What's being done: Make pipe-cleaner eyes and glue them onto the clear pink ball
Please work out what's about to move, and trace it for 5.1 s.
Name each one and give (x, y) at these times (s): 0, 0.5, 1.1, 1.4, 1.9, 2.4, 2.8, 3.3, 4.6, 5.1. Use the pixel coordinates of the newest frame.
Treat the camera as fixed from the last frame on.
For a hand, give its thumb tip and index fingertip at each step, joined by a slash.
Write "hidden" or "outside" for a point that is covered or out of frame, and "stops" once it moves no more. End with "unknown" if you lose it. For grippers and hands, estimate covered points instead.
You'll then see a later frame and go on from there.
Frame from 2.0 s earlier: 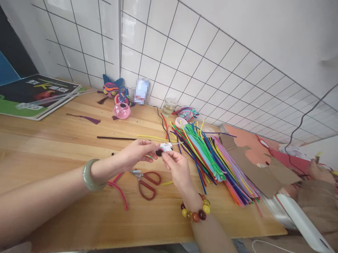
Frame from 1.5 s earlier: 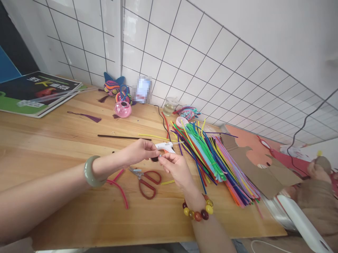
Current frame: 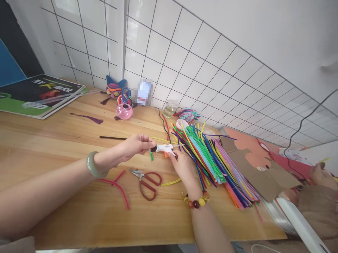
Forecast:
black and white pipe-cleaner eye: (154, 148) (147, 133) (148, 133) (149, 134) (150, 136) stops
white hot glue gun: (166, 149) (185, 138) (176, 148) stops
left hand: (158, 145)/(155, 148) (150, 130)/(147, 134) (151, 130)/(149, 134) (153, 130)/(151, 135) (154, 131)/(152, 136) stops
right hand: (170, 153)/(169, 154) (183, 146)/(183, 144) (174, 156)/(172, 157) (173, 158)/(171, 157) (174, 158)/(171, 156) (174, 158)/(171, 157) (174, 158)/(171, 158) (174, 158)/(171, 159) (174, 159)/(173, 160) (174, 159)/(174, 162)

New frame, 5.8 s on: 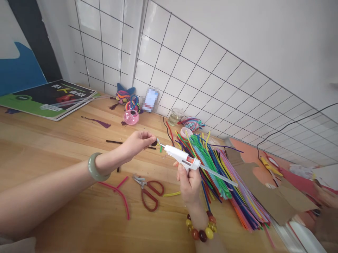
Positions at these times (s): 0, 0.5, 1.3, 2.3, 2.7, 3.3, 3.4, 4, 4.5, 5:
black and white pipe-cleaner eye: (155, 142) (154, 141) (160, 164) (159, 168) stops
white hot glue gun: (183, 158) (178, 158) (167, 163) stops
left hand: (158, 138)/(156, 143) (157, 137)/(155, 141) (167, 160)/(162, 164) (166, 165)/(165, 167) (166, 165)/(164, 167) (167, 165)/(164, 168) (167, 166)/(164, 169) (167, 165)/(164, 168) (167, 166)/(163, 168) (167, 166)/(163, 170)
right hand: (181, 166)/(178, 165) (186, 158)/(176, 166) (172, 164)/(167, 166) (169, 169)/(166, 174) (168, 170)/(165, 175) stops

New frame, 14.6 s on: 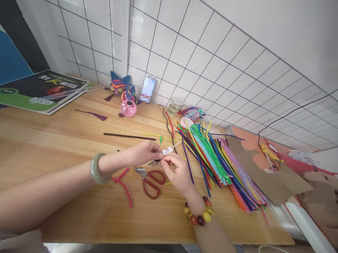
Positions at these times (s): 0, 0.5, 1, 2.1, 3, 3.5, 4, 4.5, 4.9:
black and white pipe-cleaner eye: (157, 160) (157, 160) (157, 160) (157, 158) (157, 158) (159, 156) (166, 150) stops
left hand: (164, 157)/(161, 162) (165, 157)/(162, 162) (164, 156)/(161, 161) (165, 154)/(162, 159) (165, 154)/(162, 158) (169, 151)/(168, 155) (168, 146)/(166, 152) (169, 150)/(170, 148) (168, 150)/(169, 151)
right hand: (164, 161)/(162, 167) (164, 161)/(162, 166) (164, 161)/(162, 166) (164, 159)/(161, 165) (165, 158)/(161, 162) (165, 158)/(161, 162) (172, 154)/(168, 156) (172, 154)/(168, 156) (171, 155)/(166, 158)

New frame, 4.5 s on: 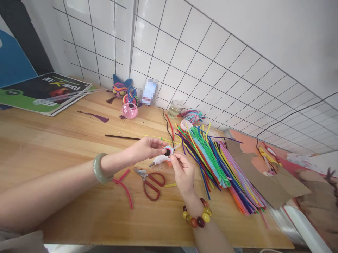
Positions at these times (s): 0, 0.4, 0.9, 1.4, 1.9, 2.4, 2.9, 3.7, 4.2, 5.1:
black and white pipe-cleaner eye: (167, 152) (166, 153) (168, 151) (167, 151) (165, 150) (164, 150) (164, 142) (157, 128) (158, 128) (159, 132)
long pink pipe cleaner: (125, 187) (125, 187) (125, 187) (125, 187) (125, 187) (125, 187) (125, 187) (125, 187) (125, 187) (87, 203)
left hand: (170, 152)/(170, 150) (169, 152)/(169, 153) (168, 158)/(171, 153) (168, 152)/(169, 151) (167, 150)/(167, 151) (166, 150)/(166, 150) (165, 143)/(164, 142) (158, 129)/(157, 128) (158, 128)/(157, 128) (160, 133)/(159, 131)
right hand: (173, 156)/(168, 158) (171, 156)/(167, 160) (173, 156)/(169, 158) (171, 155)/(166, 159) (170, 156)/(164, 160) (168, 158)/(163, 160) (170, 155)/(166, 152) (173, 160)/(171, 157) (132, 186)/(131, 182) (125, 187)/(127, 188)

